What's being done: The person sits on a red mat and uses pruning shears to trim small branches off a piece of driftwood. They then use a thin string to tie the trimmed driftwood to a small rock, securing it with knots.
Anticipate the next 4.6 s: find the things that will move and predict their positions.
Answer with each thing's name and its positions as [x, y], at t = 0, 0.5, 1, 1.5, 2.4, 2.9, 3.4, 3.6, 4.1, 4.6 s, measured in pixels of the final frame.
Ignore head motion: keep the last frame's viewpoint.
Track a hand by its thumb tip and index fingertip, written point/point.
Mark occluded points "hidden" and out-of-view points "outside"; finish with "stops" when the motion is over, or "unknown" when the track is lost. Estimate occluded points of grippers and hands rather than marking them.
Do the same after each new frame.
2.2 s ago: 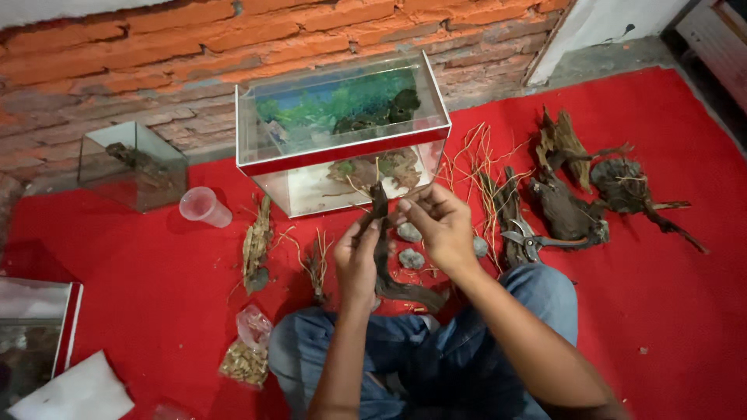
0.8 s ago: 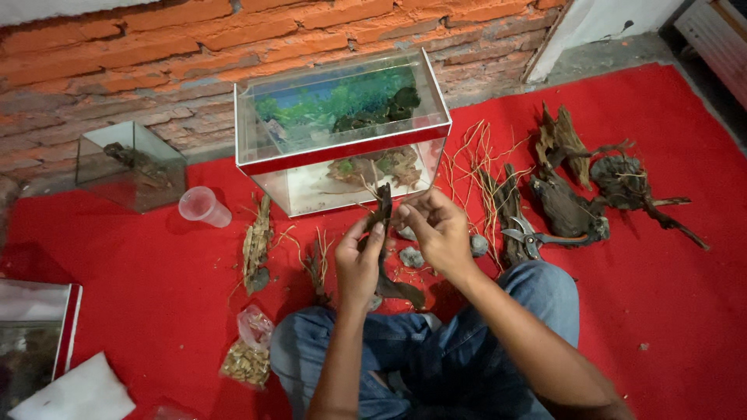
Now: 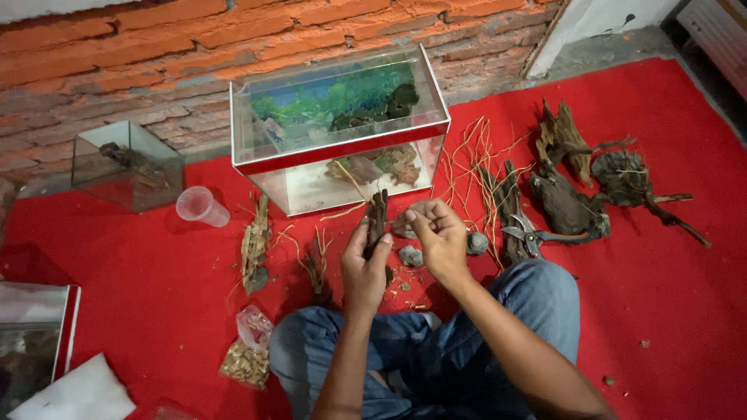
dark curved driftwood branch: [375, 237] [374, 237] [371, 240] [368, 245] [365, 246] [378, 256] [379, 264] stops
thin tan root twig: [405, 220] [404, 224] [400, 228] [395, 233] [392, 236] [394, 227] stops
left hand: [389, 237]/[375, 215] [385, 236]/[370, 214] [386, 238]/[369, 220] [386, 238]/[366, 223] [383, 242]/[368, 230] [373, 239]/[378, 239] [369, 243]/[370, 237] [368, 244]/[364, 239] [366, 245]/[369, 236] [368, 246]/[372, 237]
right hand: [408, 212]/[408, 212] [404, 215]/[404, 215] [404, 221]/[404, 221] [403, 226]/[402, 226] [397, 227]/[399, 231] [393, 230]/[394, 230] [393, 228]/[393, 228] [397, 226]/[397, 226] [386, 232]/[388, 235] [386, 233]/[387, 235]

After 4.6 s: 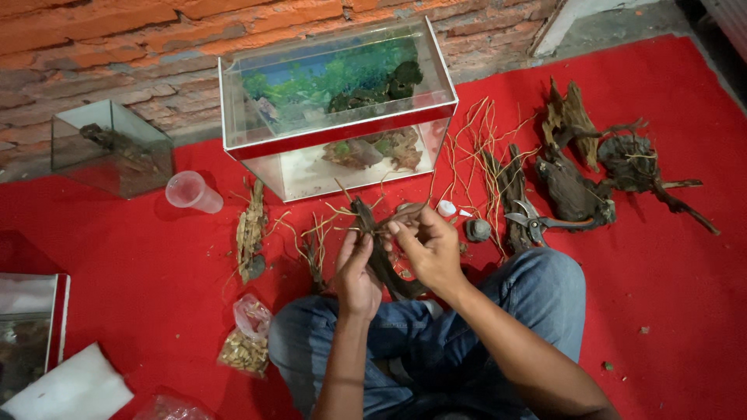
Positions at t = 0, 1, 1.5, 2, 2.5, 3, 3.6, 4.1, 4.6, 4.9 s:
thin tan root twig: [399, 216] [396, 227] [398, 231] [398, 233] [398, 233] [406, 231] [413, 233] [411, 234] stops
left hand: [371, 236]/[374, 226] [385, 236]/[377, 226] [386, 236]/[382, 227] [383, 237]/[381, 231] [385, 238]/[381, 232] [386, 239]/[381, 231] [399, 237]/[397, 232] [398, 235]/[400, 232] [404, 240]/[400, 229] [399, 245]/[387, 214]
right hand: [391, 224]/[392, 226] [397, 225]/[398, 230] [403, 225]/[405, 229] [397, 230]/[398, 230] [395, 234]/[394, 229] [444, 207]/[431, 199] [411, 234]/[406, 225] [407, 226]/[404, 226] stops

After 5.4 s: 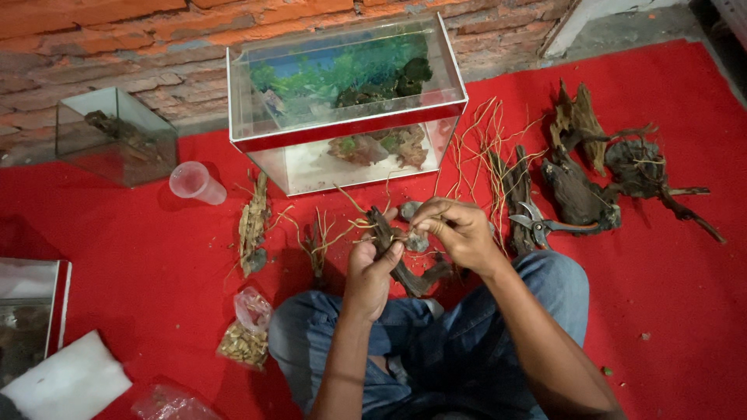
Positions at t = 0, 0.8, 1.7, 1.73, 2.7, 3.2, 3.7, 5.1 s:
thin tan root twig: [411, 231] [407, 231] [412, 229] [412, 229] [412, 227] [411, 227] [414, 233] [424, 247]
left hand: [407, 243]/[396, 210] [379, 232]/[393, 210] [384, 238]/[396, 211] [384, 238]/[396, 211] [386, 238]/[397, 209] [389, 241]/[400, 212] [401, 250]/[402, 224] [409, 249]/[402, 216]
right hand: [414, 222]/[411, 223] [411, 221]/[407, 222] [419, 214]/[414, 212] [419, 215]/[414, 213] [417, 214]/[410, 213] [410, 218]/[406, 218] [410, 223]/[411, 228] [412, 237]/[409, 239]

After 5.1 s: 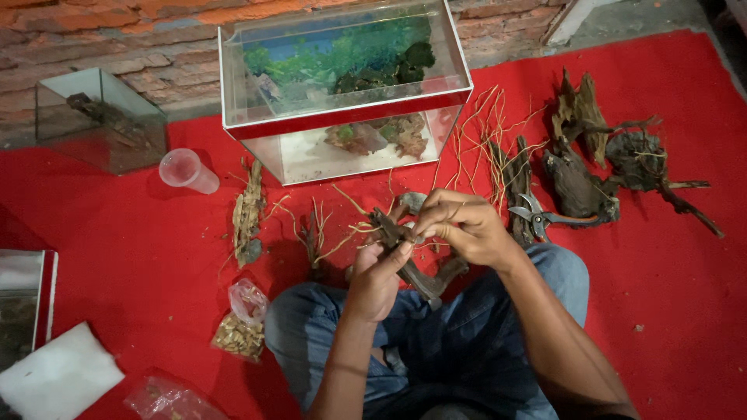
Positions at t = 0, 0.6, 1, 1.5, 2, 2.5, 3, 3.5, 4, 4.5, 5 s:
thin tan root twig: [430, 241] [429, 240] [435, 236] [452, 235] [449, 236] [449, 238] stops
small white glue bottle: hidden hidden [451, 199] [452, 198] [449, 172] [436, 209] [427, 215] [424, 216] [424, 215] [428, 211] [468, 147]
left hand: [414, 243]/[406, 209] [410, 247]/[399, 207] [409, 251]/[401, 210] [424, 246]/[423, 242] [424, 244]/[424, 240] [421, 243]/[423, 234] [417, 251]/[414, 236] [417, 250]/[414, 240] [415, 253]/[411, 242] [416, 251]/[412, 234] [418, 246]/[418, 235]
right hand: [419, 231]/[415, 233] [423, 233]/[419, 232] [476, 163]/[468, 155] [441, 217]/[455, 190] [442, 184]/[447, 172] [436, 215]/[419, 200] [434, 206]/[414, 207] [436, 204]/[416, 212] [433, 204]/[413, 213] [432, 204]/[408, 205] [455, 157]/[471, 140]

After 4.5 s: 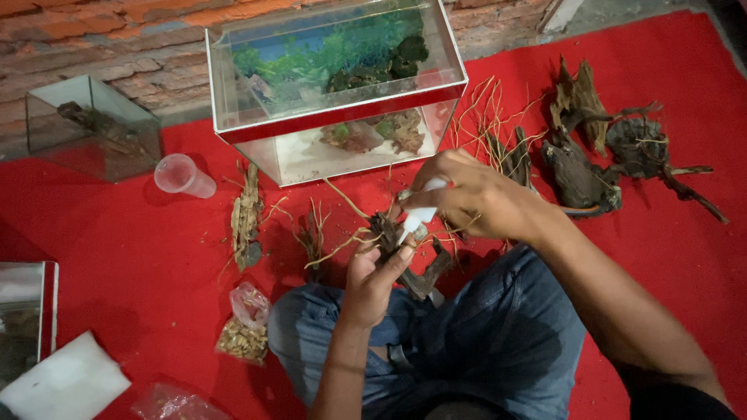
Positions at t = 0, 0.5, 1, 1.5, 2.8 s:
small white glue bottle: [421, 211] [463, 141] [455, 182] [452, 188] [472, 189]
left hand: [412, 251]/[407, 233] [413, 246]/[413, 235] [420, 245]/[420, 238] [420, 247]/[421, 242] [416, 247]/[408, 210]
right hand: [426, 204]/[401, 206] [450, 152]/[465, 134] [445, 188]/[455, 178] [447, 191]/[454, 183] [420, 251]/[418, 239]

